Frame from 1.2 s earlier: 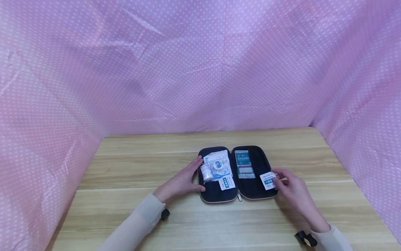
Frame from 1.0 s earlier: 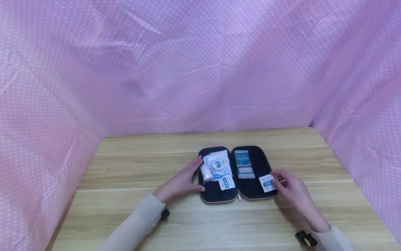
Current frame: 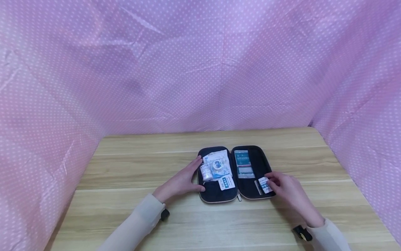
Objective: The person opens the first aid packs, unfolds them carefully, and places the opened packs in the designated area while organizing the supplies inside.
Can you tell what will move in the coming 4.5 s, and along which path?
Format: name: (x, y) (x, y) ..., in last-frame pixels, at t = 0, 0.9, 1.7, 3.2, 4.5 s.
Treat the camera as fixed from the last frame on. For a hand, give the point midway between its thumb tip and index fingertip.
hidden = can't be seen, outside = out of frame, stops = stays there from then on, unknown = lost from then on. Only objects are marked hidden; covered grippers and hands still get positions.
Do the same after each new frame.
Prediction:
small white and blue wipe sachet: (264, 185) (256, 187) (252, 187) stops
right hand: (266, 181) (260, 182) (258, 180) (250, 173) (224, 181)

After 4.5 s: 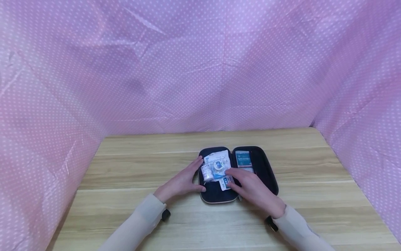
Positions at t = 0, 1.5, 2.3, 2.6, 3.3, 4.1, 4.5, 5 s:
small white and blue wipe sachet: (227, 183) (237, 174) (255, 175) (260, 176) (269, 180) (267, 186) stops
right hand: (225, 181) (237, 172) (257, 170) (263, 173) (272, 176) (268, 182) stops

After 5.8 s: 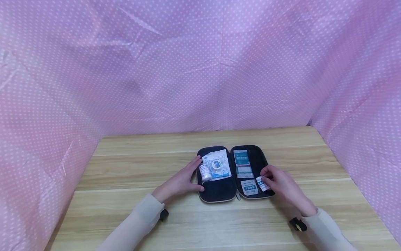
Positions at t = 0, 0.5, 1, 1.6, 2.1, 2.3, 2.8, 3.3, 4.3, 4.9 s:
small white and blue wipe sachet: (263, 183) (263, 183) (263, 183) (263, 183) (264, 182) (263, 181) (258, 186) (255, 186) (250, 186) (251, 187)

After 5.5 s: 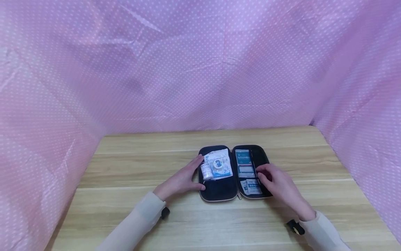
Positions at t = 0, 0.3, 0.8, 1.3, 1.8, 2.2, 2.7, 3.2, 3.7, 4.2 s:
wrapped roll of medical tape: (217, 164) (217, 164) (217, 164) (217, 164) (218, 165) (222, 164) (242, 157) (245, 162) stops
left hand: (203, 173) (203, 172) (198, 171) (197, 178) stops
right hand: (258, 173) (251, 168) (233, 161) (217, 162) (214, 167) (220, 165) (240, 157) (243, 162) (239, 162) (212, 170)

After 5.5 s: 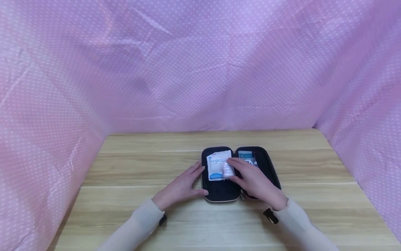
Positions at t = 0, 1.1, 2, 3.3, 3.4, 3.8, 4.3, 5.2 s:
wrapped white bandage roll: (228, 169) (254, 180) (252, 183) stops
right hand: (228, 171) (254, 179) (252, 183) (219, 155) (218, 156) (219, 158) (220, 156) (227, 162)

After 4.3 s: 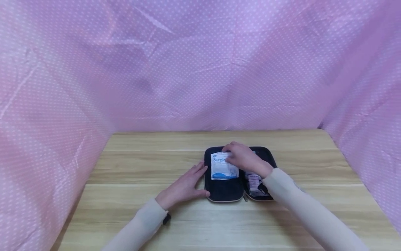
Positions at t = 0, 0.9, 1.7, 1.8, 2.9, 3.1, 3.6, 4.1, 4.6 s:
left hand: (207, 180) (210, 163) (209, 163) (209, 163) (210, 165) (211, 166) (210, 167) stops
right hand: (223, 157) (230, 163) (230, 167) (229, 166) (229, 183) (227, 179) (224, 177) stops

